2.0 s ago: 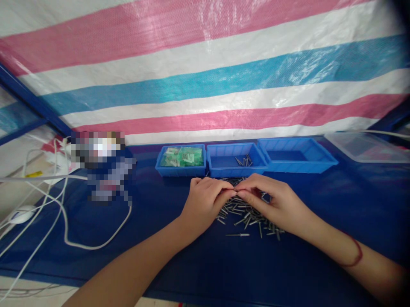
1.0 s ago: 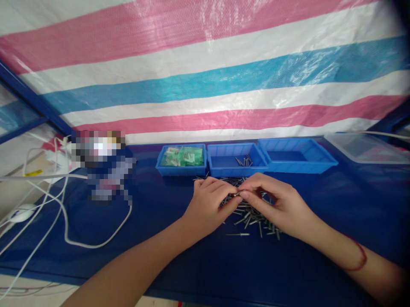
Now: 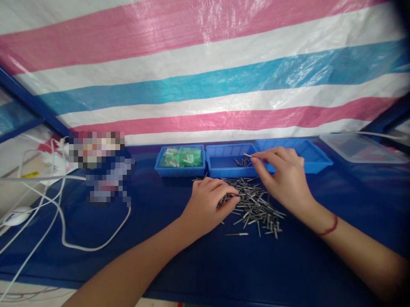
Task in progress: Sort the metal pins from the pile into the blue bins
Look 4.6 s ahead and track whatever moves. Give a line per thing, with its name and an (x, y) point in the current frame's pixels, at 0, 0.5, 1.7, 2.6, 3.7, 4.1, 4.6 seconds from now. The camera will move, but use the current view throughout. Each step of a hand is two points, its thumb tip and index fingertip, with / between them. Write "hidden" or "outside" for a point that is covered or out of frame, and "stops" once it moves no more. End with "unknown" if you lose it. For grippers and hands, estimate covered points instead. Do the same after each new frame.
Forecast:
slim metal pin: hidden hidden (235, 190) (239, 188) (230, 158) stops
left hand: (239, 200)/(238, 196) (240, 211)/(238, 210) (235, 193)/(235, 192) (236, 192)/(237, 190) (237, 197)/(244, 192) (240, 209)/(239, 209) (237, 200)/(235, 199)
right hand: (254, 162)/(251, 160) (247, 176)/(244, 170) (244, 196)/(236, 192) (241, 193)/(238, 190) (255, 161)/(250, 154) (258, 188)/(253, 191) (248, 199)/(242, 199)

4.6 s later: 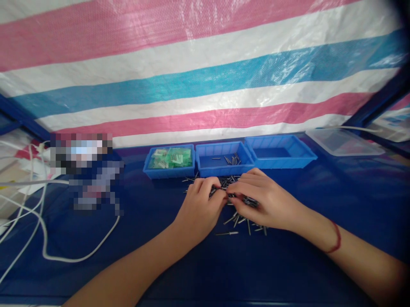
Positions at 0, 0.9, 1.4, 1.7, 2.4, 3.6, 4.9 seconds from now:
slim metal pin: (229, 195) (226, 191) (227, 190) (228, 172) hidden hidden hidden
left hand: (225, 200)/(224, 199) (224, 195)/(225, 193) (221, 192)/(224, 191) (220, 191)/(221, 180) (232, 227)/(224, 217) (224, 195)/(225, 196) (247, 256)/(231, 231)
right hand: (234, 199)/(229, 199) (227, 196)/(223, 199) (229, 195)/(233, 196) (234, 175)/(237, 177) (237, 190)/(237, 195) (229, 192)/(227, 194) (239, 161)/(240, 158)

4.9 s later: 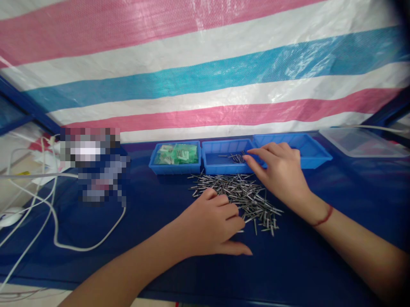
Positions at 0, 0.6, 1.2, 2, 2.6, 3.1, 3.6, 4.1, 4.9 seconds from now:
slim metal pin: hidden hidden hidden hidden hidden hidden hidden (236, 199) (235, 183)
left hand: (255, 256)/(237, 229) (242, 227)/(235, 228) (234, 216)/(228, 212) (230, 211)/(228, 207) (233, 206)/(227, 205) (232, 205)/(226, 204) (235, 209)/(229, 203) (235, 206)/(229, 204) (238, 201)/(228, 192)
right hand: (248, 159)/(249, 155) (247, 175)/(244, 172) (243, 187)/(242, 191) (240, 207)/(239, 206) (238, 201)/(239, 206) (239, 211)/(245, 207) (241, 206)/(246, 210) (244, 201)/(244, 205) (244, 185)/(239, 184)

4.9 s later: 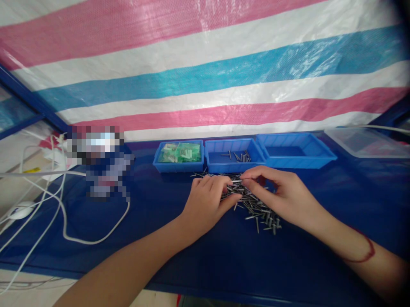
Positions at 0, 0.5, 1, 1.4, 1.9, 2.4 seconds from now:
left hand: (240, 199)/(231, 190) (233, 187)/(233, 187) (234, 188)/(235, 185) (232, 187)/(233, 184) (234, 189)/(236, 186) (228, 192)/(238, 186)
right hand: (246, 183)/(241, 182) (239, 189)/(233, 185) (239, 190)/(232, 189) (238, 187)/(236, 185) (242, 186)/(245, 189) (257, 161)/(255, 156)

